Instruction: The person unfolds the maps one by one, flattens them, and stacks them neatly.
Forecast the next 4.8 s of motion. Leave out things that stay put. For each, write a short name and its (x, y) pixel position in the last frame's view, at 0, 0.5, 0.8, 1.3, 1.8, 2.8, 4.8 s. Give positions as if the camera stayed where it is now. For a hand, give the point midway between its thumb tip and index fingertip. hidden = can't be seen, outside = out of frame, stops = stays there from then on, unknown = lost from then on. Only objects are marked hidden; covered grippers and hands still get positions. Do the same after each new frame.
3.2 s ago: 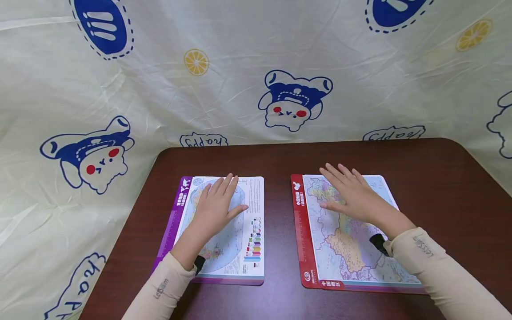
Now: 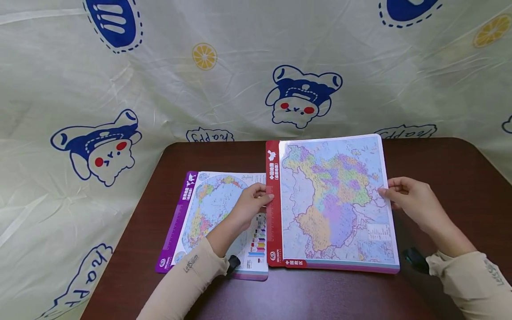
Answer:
red-edged folding China map: (330, 203) (307, 196) (296, 195) (289, 199) (289, 197) (319, 194) (327, 172)
left hand: (281, 192) (260, 188) (250, 188) (244, 192) (242, 190) (221, 184) (204, 161)
right hand: (388, 187) (367, 184) (359, 186) (355, 189) (357, 187) (406, 175) unknown

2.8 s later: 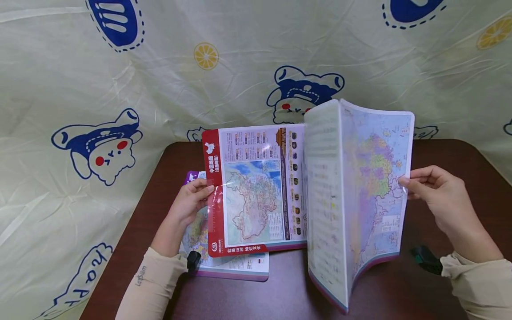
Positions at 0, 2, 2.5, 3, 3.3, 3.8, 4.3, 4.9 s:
red-edged folding China map: (320, 196) (329, 174) (326, 178) stops
left hand: (222, 184) (205, 161) (209, 161) (211, 164) (211, 166) (222, 171) (238, 195) (239, 213)

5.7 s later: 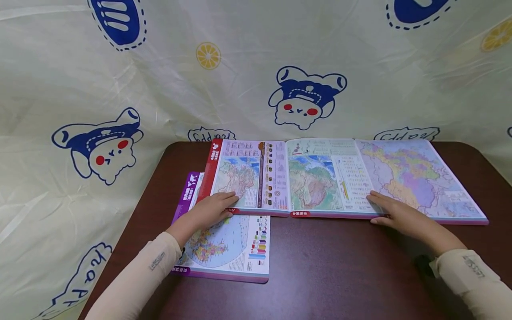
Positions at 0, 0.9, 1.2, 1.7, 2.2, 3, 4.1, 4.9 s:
purple-edged folding world map: (218, 230) (218, 230) (218, 230) (215, 229) (216, 229) (222, 254) (221, 272) (230, 243)

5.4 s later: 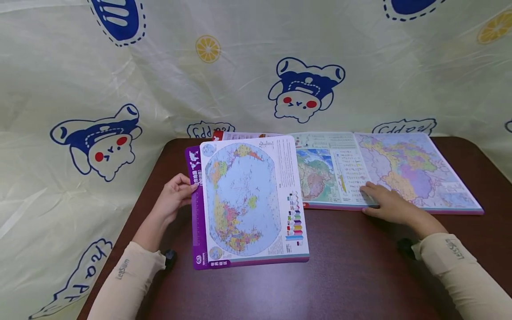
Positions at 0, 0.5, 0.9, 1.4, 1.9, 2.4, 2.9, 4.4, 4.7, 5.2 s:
purple-edged folding world map: (247, 198) (260, 186) (266, 181) (279, 159) (281, 156) (286, 156) (296, 155) (331, 161) (331, 164) (331, 168)
left hand: (205, 184) (217, 175) (221, 171) (236, 182) (237, 186) (234, 185) (224, 185) (211, 177) stops
right hand: (365, 197) (325, 208) (329, 208) (338, 194) (342, 193) (350, 189) (377, 186) (470, 179) (469, 180) (476, 182)

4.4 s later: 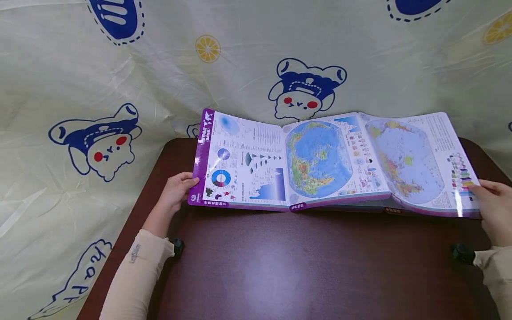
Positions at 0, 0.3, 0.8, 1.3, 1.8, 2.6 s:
left hand: (210, 178) (212, 175) (213, 176) (221, 180) (241, 198) (241, 197)
right hand: (473, 182) (472, 182) (479, 185) (453, 173) (370, 201) (370, 202)

